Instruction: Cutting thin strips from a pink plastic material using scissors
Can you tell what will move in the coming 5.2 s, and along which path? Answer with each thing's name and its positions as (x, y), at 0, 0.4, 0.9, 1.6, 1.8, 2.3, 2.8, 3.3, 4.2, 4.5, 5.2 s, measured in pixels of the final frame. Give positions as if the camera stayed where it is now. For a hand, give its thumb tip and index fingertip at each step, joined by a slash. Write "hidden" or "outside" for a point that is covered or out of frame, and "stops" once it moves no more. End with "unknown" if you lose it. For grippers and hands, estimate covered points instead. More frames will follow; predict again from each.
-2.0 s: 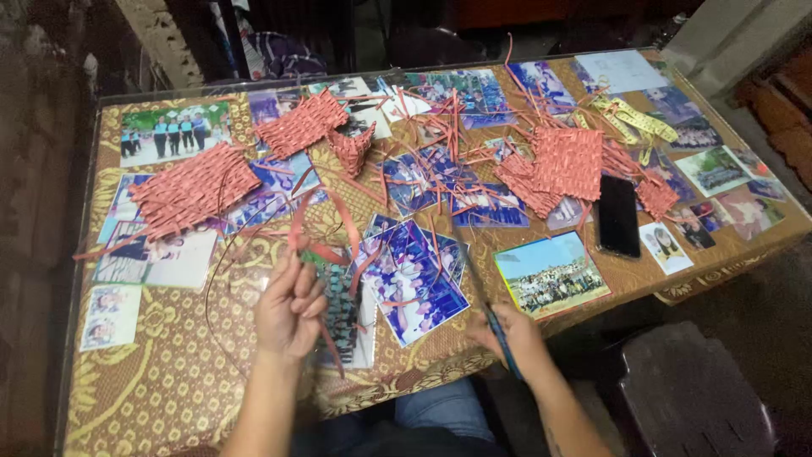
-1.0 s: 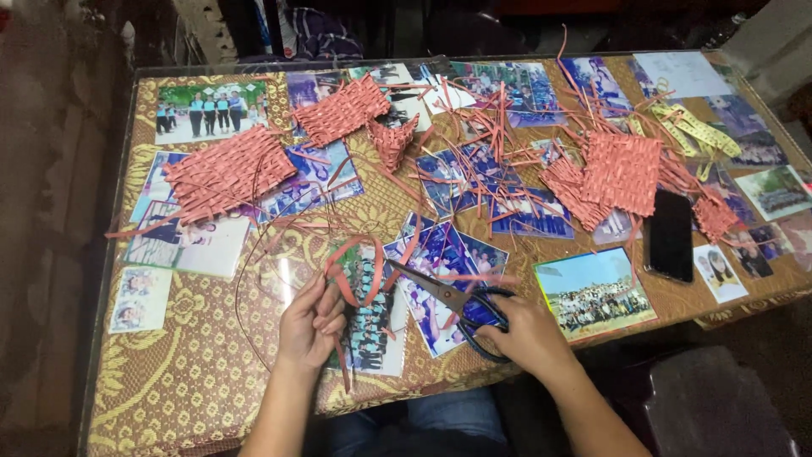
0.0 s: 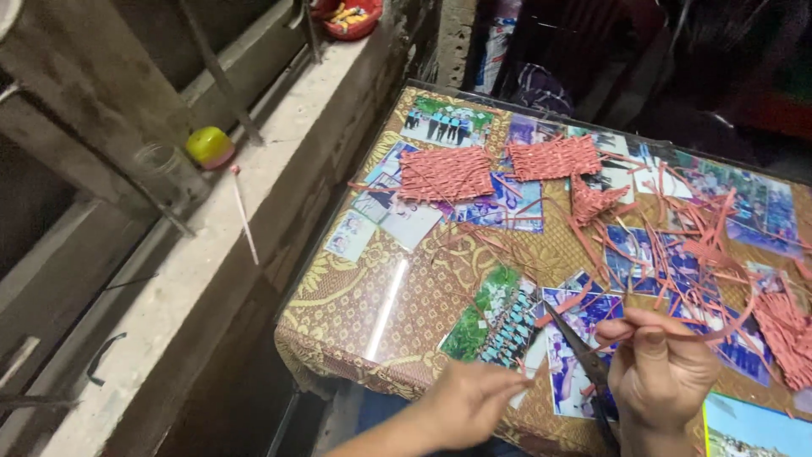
scissors with black and blue handles: (591, 363) (591, 363) (591, 363) (591, 363) (591, 363) (592, 375) (598, 377) (580, 369) (557, 368) stops
long pink plastic strip: (609, 335) (611, 330) (573, 309) (644, 305) (545, 340) (521, 213) (502, 203) (501, 202) (509, 193) stops
left hand: (521, 388)/(532, 384) (509, 404)/(522, 398) (488, 401)/(505, 405) (525, 426)/(524, 432) (540, 376)/(530, 397) (535, 251)/(538, 234) (516, 236)/(516, 230) (522, 244)/(520, 223) (525, 260)/(522, 231) (527, 261)/(522, 232) (529, 264)/(527, 237)
right hand: (646, 329)/(632, 310) (664, 291)/(645, 281) (630, 248)/(607, 253) (742, 219)/(755, 191) (678, 288)/(659, 264) (618, 422)/(630, 387) (591, 418)/(628, 397) (588, 407)/(559, 376) (578, 394)/(539, 369) (568, 392)/(540, 367) (580, 399)/(540, 361)

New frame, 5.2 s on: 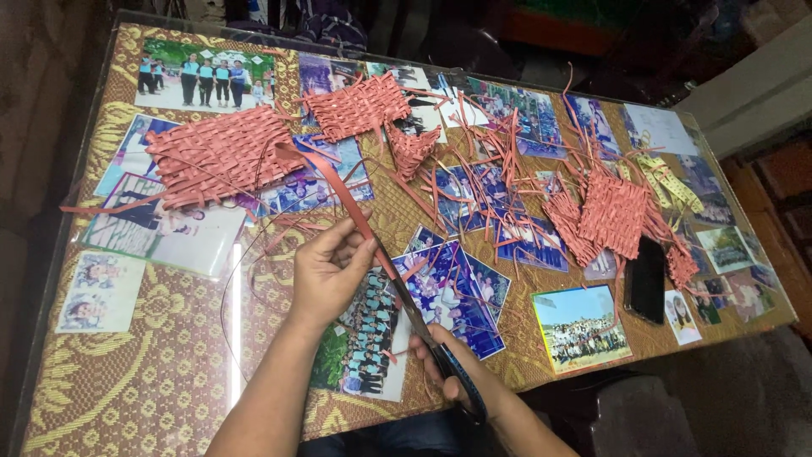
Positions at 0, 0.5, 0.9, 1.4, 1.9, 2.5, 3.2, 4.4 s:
scissors with black and blue handles: (430, 341) (430, 340) (435, 345) (438, 341) (439, 354) (452, 360) (439, 352) (446, 349)
long pink plastic strip: (327, 171) (324, 171) (327, 172) (330, 175) (325, 222) (319, 200) stops
left hand: (374, 249)/(363, 218) (377, 250)/(368, 219) (372, 243)/(370, 220) (369, 242)/(373, 222) (327, 217)/(329, 201) (354, 236)/(319, 175) (361, 239)/(323, 183) (344, 228)/(337, 196)
right hand: (462, 385)/(412, 342) (453, 379)/(421, 353) (448, 379)/(426, 358) (443, 380)/(431, 359) (451, 411)/(449, 383) (460, 418)/(459, 390) (474, 406)/(439, 377) (464, 406)/(451, 380)

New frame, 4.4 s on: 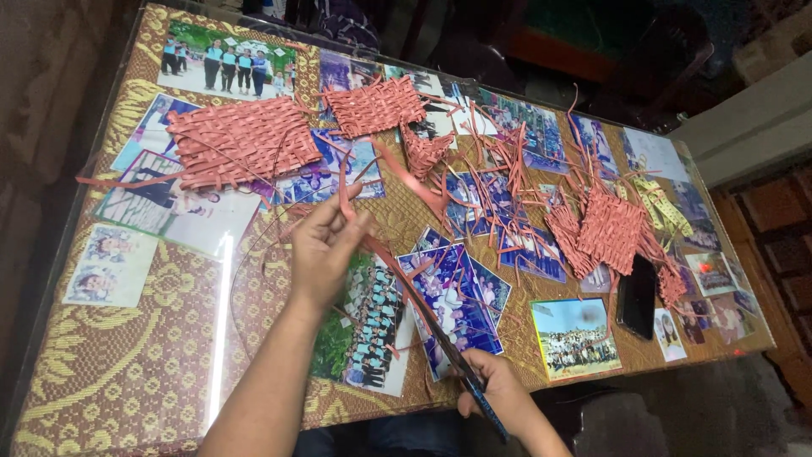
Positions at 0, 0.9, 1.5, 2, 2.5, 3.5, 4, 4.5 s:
scissors with black and blue handles: (449, 349) (452, 356) (454, 360) (454, 365) (457, 366) (456, 364) (450, 358) (447, 355)
long pink plastic strip: (345, 197) (370, 216) (375, 218) (376, 218) (385, 225) (385, 228) (383, 219) (380, 222)
left hand: (366, 221)/(359, 189) (388, 237)/(381, 198) (390, 240)/(381, 200) (392, 243)/(381, 200) (404, 250)/(392, 210) (405, 247)/(395, 212) (393, 239)/(397, 220) (389, 233)/(398, 238)
right hand: (463, 406)/(451, 380) (483, 401)/(433, 353) (476, 401)/(454, 390) (451, 405)/(456, 392) (469, 399)/(444, 379) (466, 400)/(452, 387) (468, 397)/(444, 382) (445, 346)/(431, 352)

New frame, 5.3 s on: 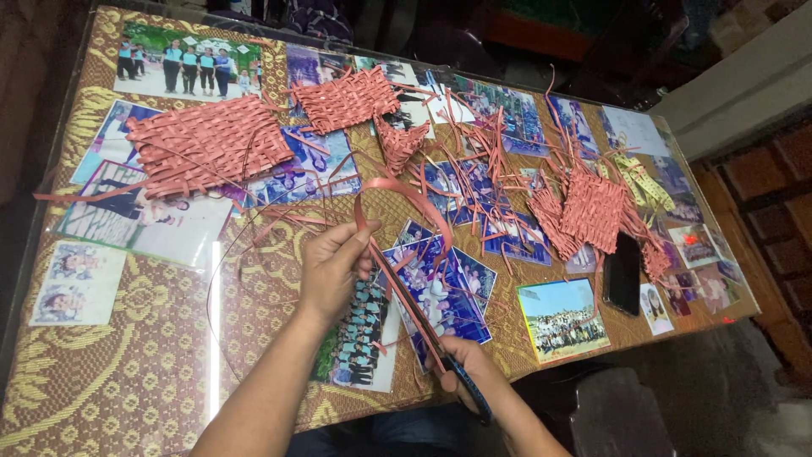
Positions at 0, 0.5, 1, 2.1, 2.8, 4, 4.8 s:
long pink plastic strip: (359, 216) (339, 229) (348, 225) (347, 216) (352, 215) (361, 227) (357, 232)
left hand: (366, 234)/(378, 228) (334, 216)/(342, 215) (345, 219)/(347, 224) (346, 223)/(347, 234) (350, 227)/(351, 236) (360, 231)/(360, 235) (350, 231)/(347, 221)
right hand: (428, 369)/(426, 367) (453, 396)/(432, 378) (436, 384)/(435, 374) (442, 377)/(428, 368) (452, 377)/(427, 372) (450, 375)/(432, 366) (433, 391)/(442, 372)

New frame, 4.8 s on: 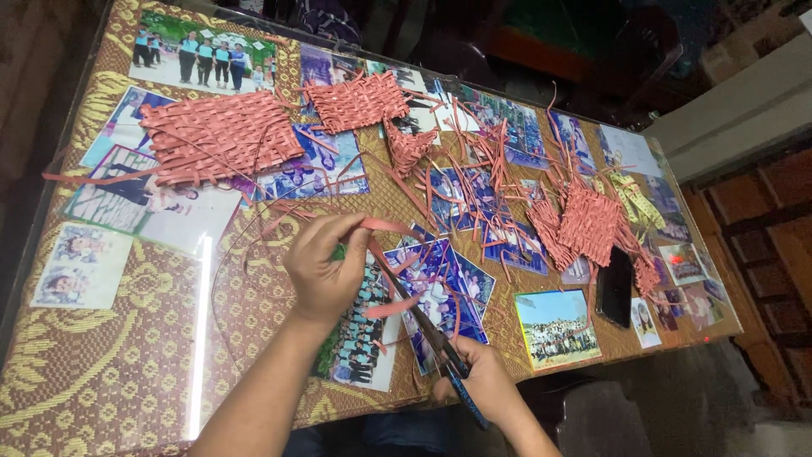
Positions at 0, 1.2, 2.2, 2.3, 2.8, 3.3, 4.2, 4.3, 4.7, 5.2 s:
long pink plastic strip: (373, 228) (368, 231) (367, 231) (372, 233) (376, 240) (378, 245) (375, 239) (375, 240) (378, 242) (377, 252)
left hand: (367, 227)/(364, 217) (368, 228)/(368, 224) (365, 217)/(361, 233) (371, 220)/(367, 235) (376, 232)/(371, 251) (379, 232)/(378, 247) (380, 233)/(368, 252) (381, 235)/(370, 253) (379, 234)/(375, 251) (369, 236)/(367, 240)
right hand: (433, 391)/(443, 373) (458, 377)/(431, 360) (444, 375)/(434, 365) (453, 376)/(428, 354) (448, 351)/(435, 362) (455, 374)/(438, 349) (474, 387)/(429, 372) (472, 377)/(432, 372) (464, 389)/(434, 372) (432, 374)/(424, 382)

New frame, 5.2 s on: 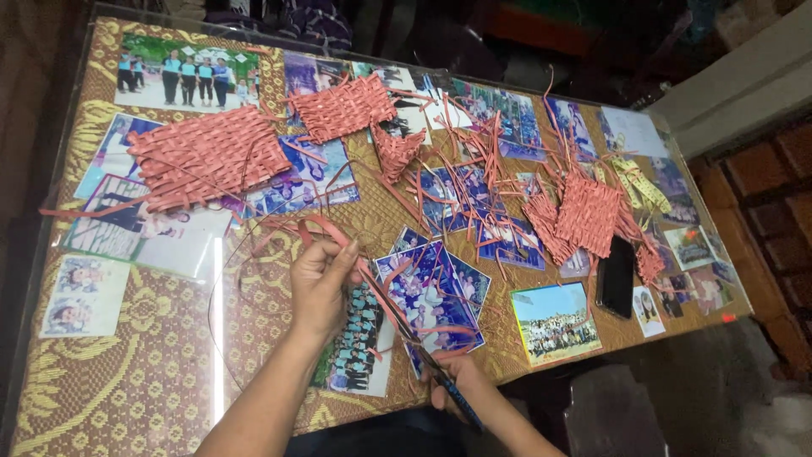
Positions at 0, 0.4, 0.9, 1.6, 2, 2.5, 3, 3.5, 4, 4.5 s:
scissors with black and blue handles: (426, 359) (431, 387) (445, 412) (445, 430) (447, 423) (446, 429) (450, 428) (453, 434) stops
long pink plastic strip: (362, 267) (371, 309) (378, 348) (373, 360) (374, 356) (375, 367) (382, 371) (385, 376) (382, 378) (382, 383)
left hand: (353, 251)/(351, 255) (366, 300)/(360, 321) (368, 333)/(371, 349) (362, 348)/(369, 367) (350, 347)/(351, 339) (363, 356)/(370, 356) (376, 360)/(379, 351) (376, 364)/(379, 361) (378, 366)/(383, 363) (357, 366)/(380, 357)
right hand: (428, 375)/(420, 383) (439, 397)/(434, 412) (447, 401)/(449, 442) outside/(453, 455) (449, 449)/(459, 446) (456, 439)/(445, 450) (458, 453)/(448, 453) (465, 441)/(453, 455) outside (460, 443)/(450, 454)

